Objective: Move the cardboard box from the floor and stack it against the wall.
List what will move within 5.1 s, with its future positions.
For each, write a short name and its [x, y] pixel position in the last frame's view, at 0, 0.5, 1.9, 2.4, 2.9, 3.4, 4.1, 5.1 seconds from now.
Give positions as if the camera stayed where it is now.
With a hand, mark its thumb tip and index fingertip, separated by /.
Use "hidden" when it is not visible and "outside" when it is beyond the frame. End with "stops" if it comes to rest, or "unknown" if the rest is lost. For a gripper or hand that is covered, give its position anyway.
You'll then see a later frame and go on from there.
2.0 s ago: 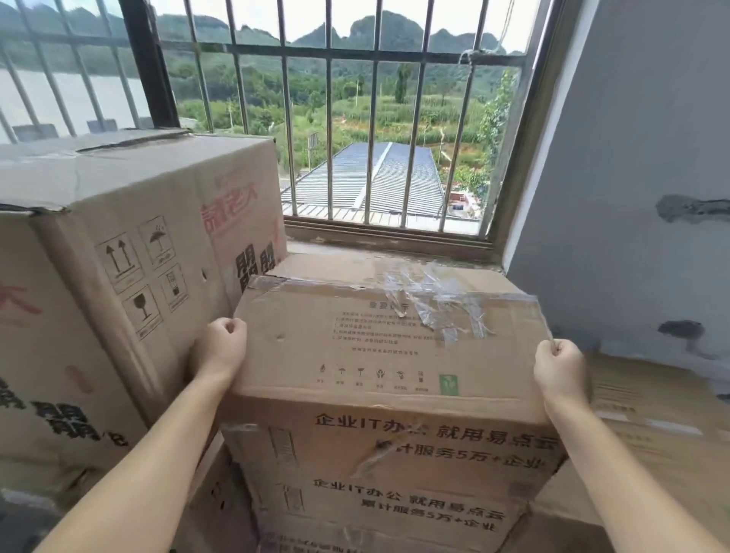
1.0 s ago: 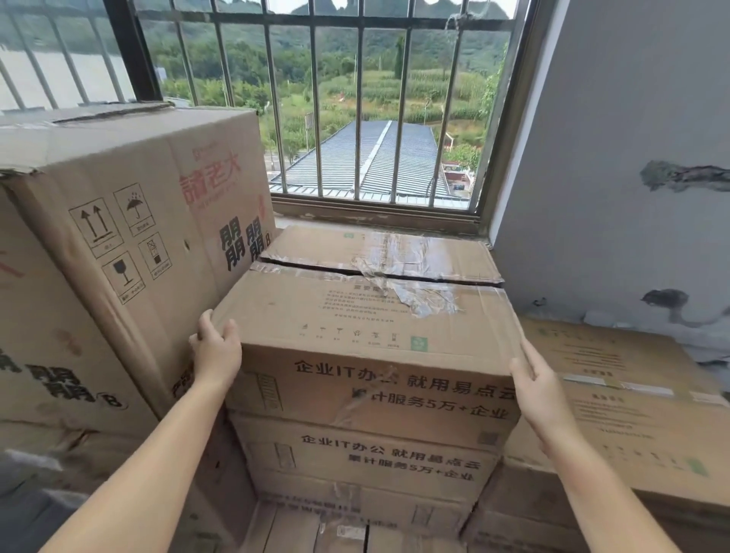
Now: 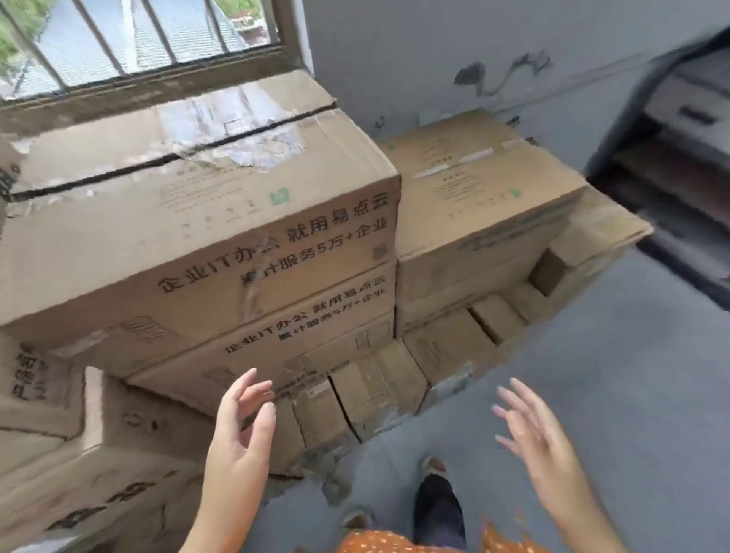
left hand: [265, 404]/[264, 369] [411, 548]/[433, 517] unknown
right hand: [507, 414]/[503, 382] outside unknown

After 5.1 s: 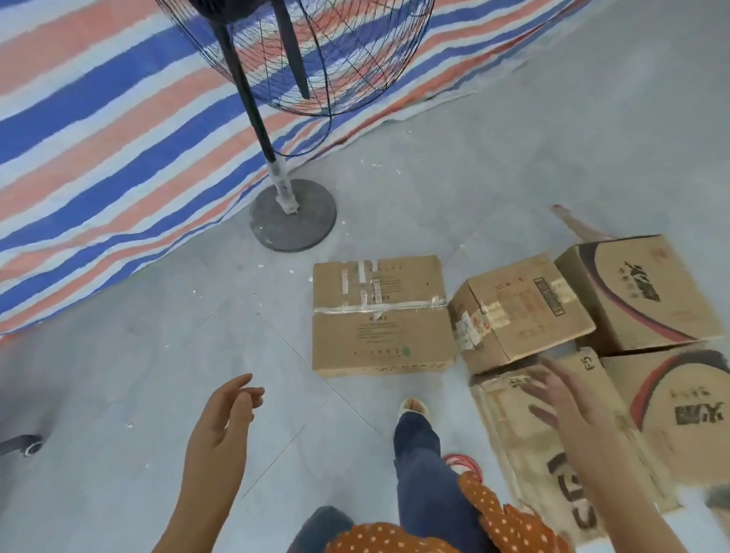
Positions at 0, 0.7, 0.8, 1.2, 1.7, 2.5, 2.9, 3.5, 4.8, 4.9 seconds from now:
cardboard box sealed with clear tape and white label strips: [381, 315] [380, 309] [380, 310] [385, 315] [351, 283] [111, 548] outside hidden hidden hidden
left hand: [241, 393]/[258, 377] [331, 334]/[316, 332] [324, 338]/[313, 340] [305, 322]/[308, 332] [238, 314]/[243, 327] outside unknown
right hand: [548, 376]/[535, 359] [444, 328]/[453, 327] [445, 334]/[453, 336] [459, 299]/[461, 313] [456, 257]/[457, 271] [246, 362]/[268, 376] outside outside unknown

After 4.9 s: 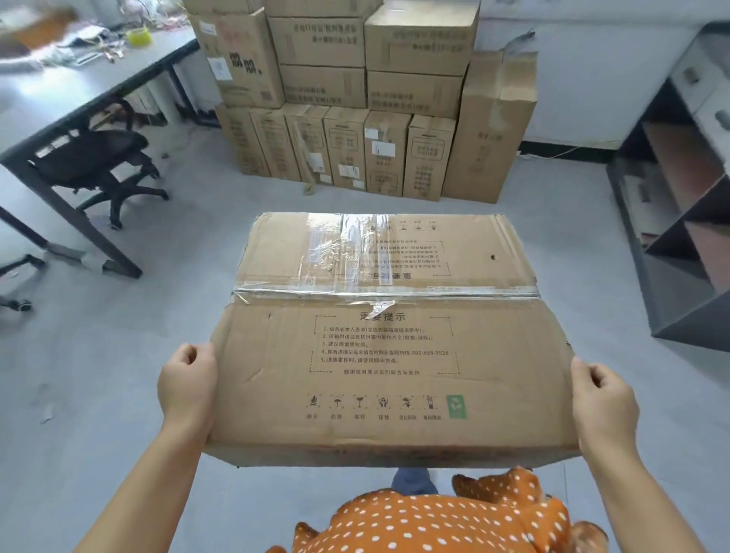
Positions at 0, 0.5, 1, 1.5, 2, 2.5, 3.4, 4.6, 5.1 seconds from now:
cardboard box sealed with clear tape and white label strips: [390, 334] [399, 205] [389, 86] outside outside outside outside outside hidden
left hand: [203, 353]/[202, 367] [270, 192]/[270, 197] [280, 48]/[283, 59] outside outside outside outside [432, 29]/[442, 23] [476, 73]/[488, 66]
right hand: [581, 359]/[579, 396] [527, 179]/[527, 200] [480, 61]/[477, 73] outside outside outside outside [462, 30]/[472, 36] [475, 94]/[487, 100]

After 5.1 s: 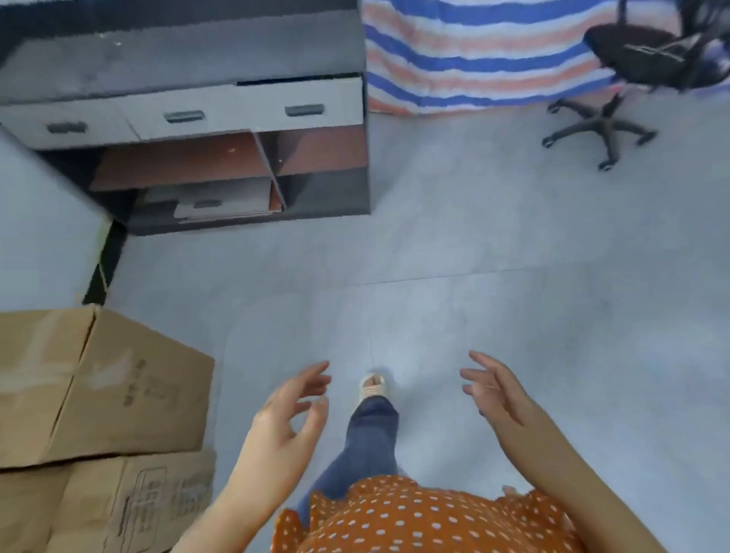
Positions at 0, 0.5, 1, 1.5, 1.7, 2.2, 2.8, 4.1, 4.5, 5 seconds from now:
left hand: [321, 397]/[335, 368] [509, 215]/[534, 202] outside outside outside outside outside outside outside outside
right hand: [471, 380]/[464, 352] [717, 308]/[706, 298] outside outside outside outside outside outside outside outside

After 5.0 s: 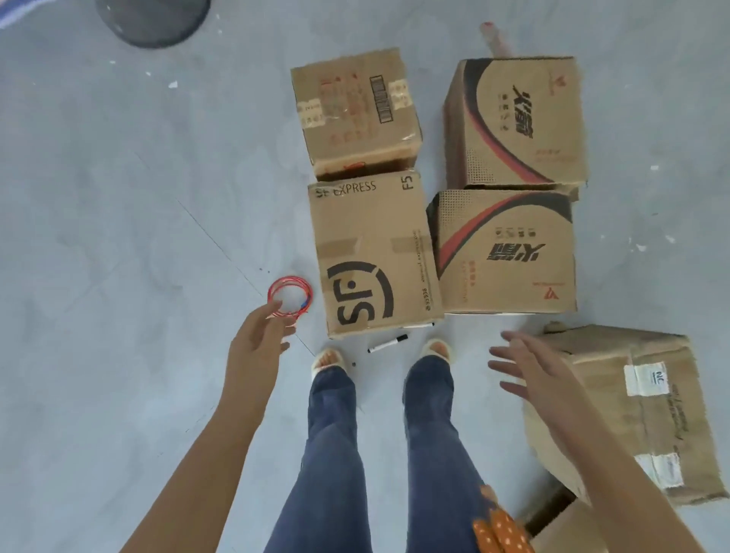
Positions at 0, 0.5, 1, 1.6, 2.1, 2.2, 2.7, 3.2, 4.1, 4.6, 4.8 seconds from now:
SF Express cardboard box with brown tape: [374, 253] [372, 258] [380, 254] [364, 232] [261, 337] [240, 380] outside outside outside outside outside
left hand: [276, 315]/[286, 299] [331, 307]/[322, 311] [331, 295]/[331, 297] [272, 304]/[274, 294] outside outside outside outside outside unknown
right hand: [511, 339]/[496, 332] [438, 278]/[439, 281] [441, 271]/[437, 273] [480, 214]/[463, 209] [453, 287]/[415, 296] [424, 335]/[375, 335] outside outside outside unknown

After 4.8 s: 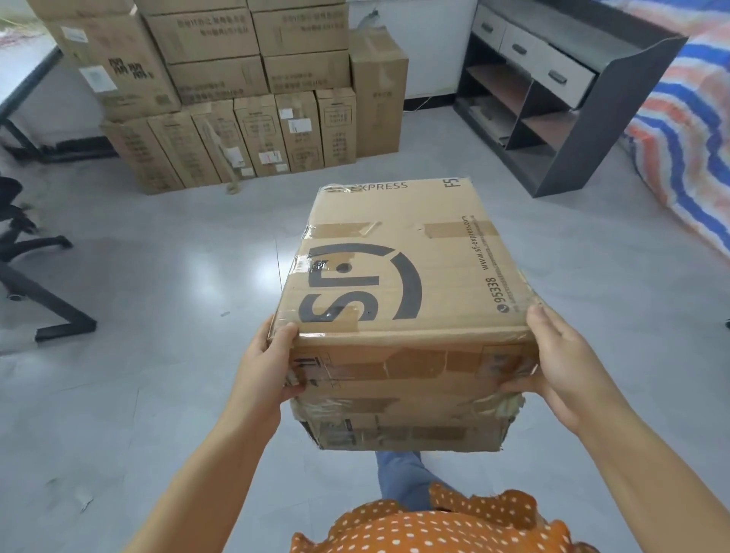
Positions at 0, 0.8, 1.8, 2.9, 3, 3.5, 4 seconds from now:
SF Express cardboard box with brown tape: [405, 310] [354, 64] outside outside outside outside outside
left hand: [290, 322]/[297, 305] [303, 112]/[309, 106] outside outside outside outside outside
right hand: [533, 303]/[505, 288] [425, 96]/[415, 96] outside outside outside outside outside

